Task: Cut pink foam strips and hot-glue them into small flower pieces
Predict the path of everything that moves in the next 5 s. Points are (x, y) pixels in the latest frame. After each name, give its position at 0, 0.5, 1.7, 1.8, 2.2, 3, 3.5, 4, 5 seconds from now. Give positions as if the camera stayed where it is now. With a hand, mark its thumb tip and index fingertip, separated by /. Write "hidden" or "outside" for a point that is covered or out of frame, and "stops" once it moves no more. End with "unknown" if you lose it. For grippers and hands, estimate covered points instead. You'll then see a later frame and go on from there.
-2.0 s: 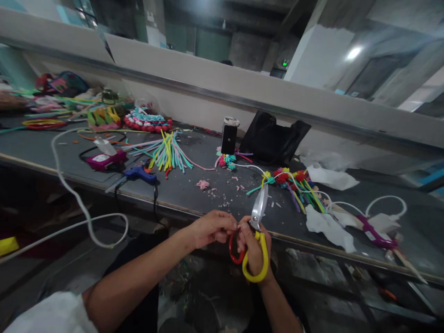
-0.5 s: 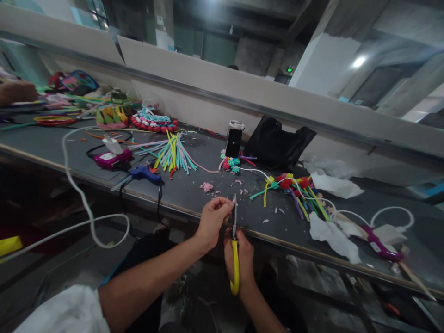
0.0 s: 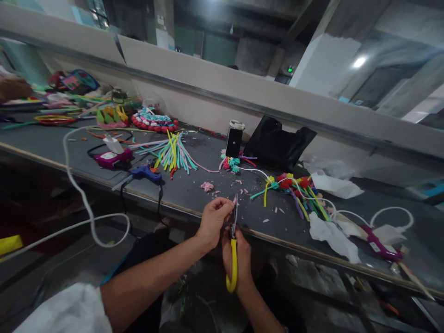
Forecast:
scissors with red and yellow handles: (233, 240) (246, 236) (258, 234) (258, 235) (241, 238) (236, 239) (236, 240) (236, 239) (240, 239)
small pink foam piece: (234, 201) (237, 205) (242, 226) (242, 227) (236, 204) stops
left hand: (236, 204)/(232, 209) (237, 209)/(235, 213) (245, 227)/(241, 230) (245, 229)/(241, 231) (237, 208)/(234, 212) (236, 207)/(232, 213) stops
right hand: (227, 231)/(223, 227) (237, 227)/(234, 229) (246, 225)/(244, 228) (245, 225)/(243, 229) (231, 231)/(228, 229) (227, 233)/(224, 230) (228, 232)/(224, 231) (227, 233)/(224, 231) (231, 231)/(228, 232)

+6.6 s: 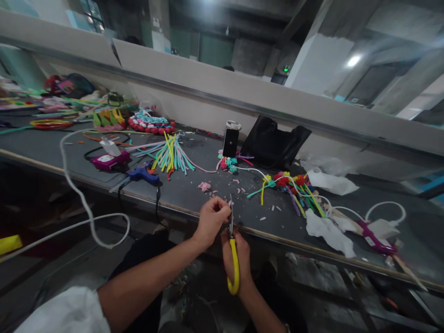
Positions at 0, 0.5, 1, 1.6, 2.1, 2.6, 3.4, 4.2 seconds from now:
scissors with red and yellow handles: (232, 240) (238, 236) (229, 238) (232, 236) (245, 235) (258, 232) (260, 228) (252, 229)
small pink foam piece: (230, 203) (214, 190) (226, 198) (226, 198) (205, 186) hidden hidden hidden
small pink foam piece: hidden hidden hidden hidden hidden hidden (244, 189) (241, 219)
left hand: (228, 210)/(227, 212) (213, 195)/(213, 198) (224, 201)/(222, 206) (224, 203)/(223, 207) (204, 186)/(204, 189) (199, 184)/(201, 183) (242, 191)/(241, 192) (238, 220)/(238, 223)
right hand: (225, 230)/(220, 231) (229, 230)/(227, 231) (228, 231)/(229, 227) (230, 230)/(228, 230) (236, 228)/(232, 230) (251, 225)/(246, 226) (252, 220)/(247, 221) (244, 221)/(240, 221)

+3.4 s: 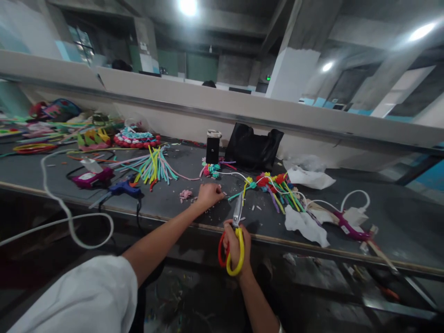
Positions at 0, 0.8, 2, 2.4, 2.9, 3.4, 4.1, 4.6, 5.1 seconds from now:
scissors with red and yellow handles: (235, 228) (228, 230) (215, 240) (216, 240) (216, 241) (217, 240) (218, 240) (230, 233) (232, 232)
small pink foam piece: (224, 193) (217, 222) (200, 199) (201, 200) (203, 202) (204, 202) (205, 202) (215, 216) (220, 226)
left hand: (222, 195)/(222, 196) (213, 223)/(214, 226) (200, 203)/(201, 205) (201, 205)/(201, 206) (203, 206)/(203, 208) (203, 206)/(203, 208) (205, 206)/(205, 208) (213, 218)/(212, 223) (218, 228)/(218, 231)
right hand: (226, 222)/(225, 224) (219, 223)/(218, 225) (215, 237)/(215, 228) (215, 237)/(214, 229) (216, 237)/(213, 234) (215, 237)/(215, 234) (214, 236)/(214, 238) (219, 227)/(220, 226) (222, 225)/(222, 228)

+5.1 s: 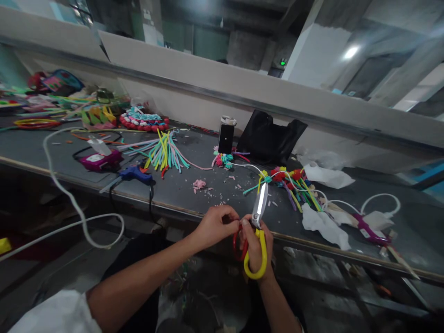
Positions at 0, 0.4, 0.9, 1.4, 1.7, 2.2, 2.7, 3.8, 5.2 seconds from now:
scissors with red and yellow handles: (255, 228) (252, 230) (232, 236) (231, 237) (231, 237) (229, 238) (234, 235) (253, 228) (231, 237)
small pink foam piece: (241, 221) (236, 222) (226, 196) (225, 197) (225, 197) (226, 198) (228, 200) (238, 221) (229, 198)
left hand: (238, 223)/(238, 226) (239, 224)/(236, 226) (226, 200)/(225, 202) (226, 200)/(224, 204) (227, 200)/(225, 204) (228, 201)/(226, 204) (229, 203)/(227, 207) (239, 223)/(236, 225) (230, 203)/(228, 206)
right hand: (244, 221)/(242, 224) (240, 221)/(237, 224) (226, 232)/(225, 228) (226, 230)/(224, 226) (227, 230)/(223, 225) (224, 232)/(221, 226) (228, 228)/(225, 227) (243, 222)/(240, 226) (223, 230)/(221, 227)

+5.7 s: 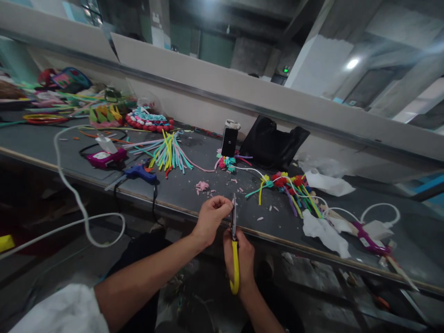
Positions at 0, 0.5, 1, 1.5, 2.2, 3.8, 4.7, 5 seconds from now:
scissors with red and yellow handles: (234, 240) (234, 240) (252, 234) (259, 232) (254, 232) (233, 240) (241, 235) (246, 234)
small pink foam piece: (233, 201) (233, 201) (236, 208) (243, 226) (242, 219) (232, 206) (212, 188) (204, 185)
left hand: (233, 205)/(231, 209) (233, 205)/(231, 209) (235, 212)/(234, 214) (241, 227)/(241, 229) (242, 222)/(239, 224) (231, 211)/(229, 212) (211, 190)/(212, 191) (201, 184)/(203, 184)
right hand: (227, 232)/(224, 228) (227, 232)/(224, 229) (242, 226)/(239, 227) (248, 225)/(246, 224) (244, 225)/(241, 224) (225, 233)/(222, 229) (234, 228)/(230, 229) (238, 226)/(233, 229)

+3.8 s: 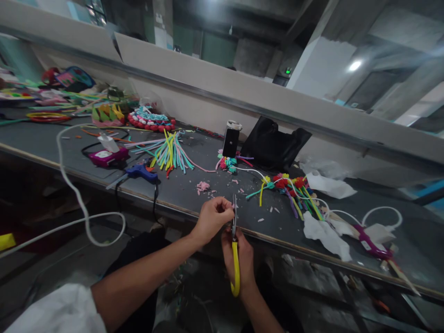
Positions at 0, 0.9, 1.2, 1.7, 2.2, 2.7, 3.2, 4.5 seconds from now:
scissors with red and yellow handles: (234, 240) (242, 236) (247, 236) (247, 232) (249, 227) (253, 228) (248, 229) (256, 233)
small pink foam piece: (233, 207) (213, 188) (205, 185) hidden hidden hidden hidden hidden
left hand: (232, 211)/(230, 213) (211, 191)/(213, 192) (202, 185)/(204, 184) (219, 181)/(221, 180) (242, 177)/(240, 171) (240, 208)/(238, 214) (234, 218)/(234, 223) (241, 223)/(239, 224)
right hand: (226, 234)/(223, 229) (235, 229)/(231, 230) (238, 227)/(234, 230) (238, 224)/(234, 226) (240, 219)/(237, 222) (243, 220)/(239, 220) (239, 221)/(236, 225) (246, 225)/(243, 225)

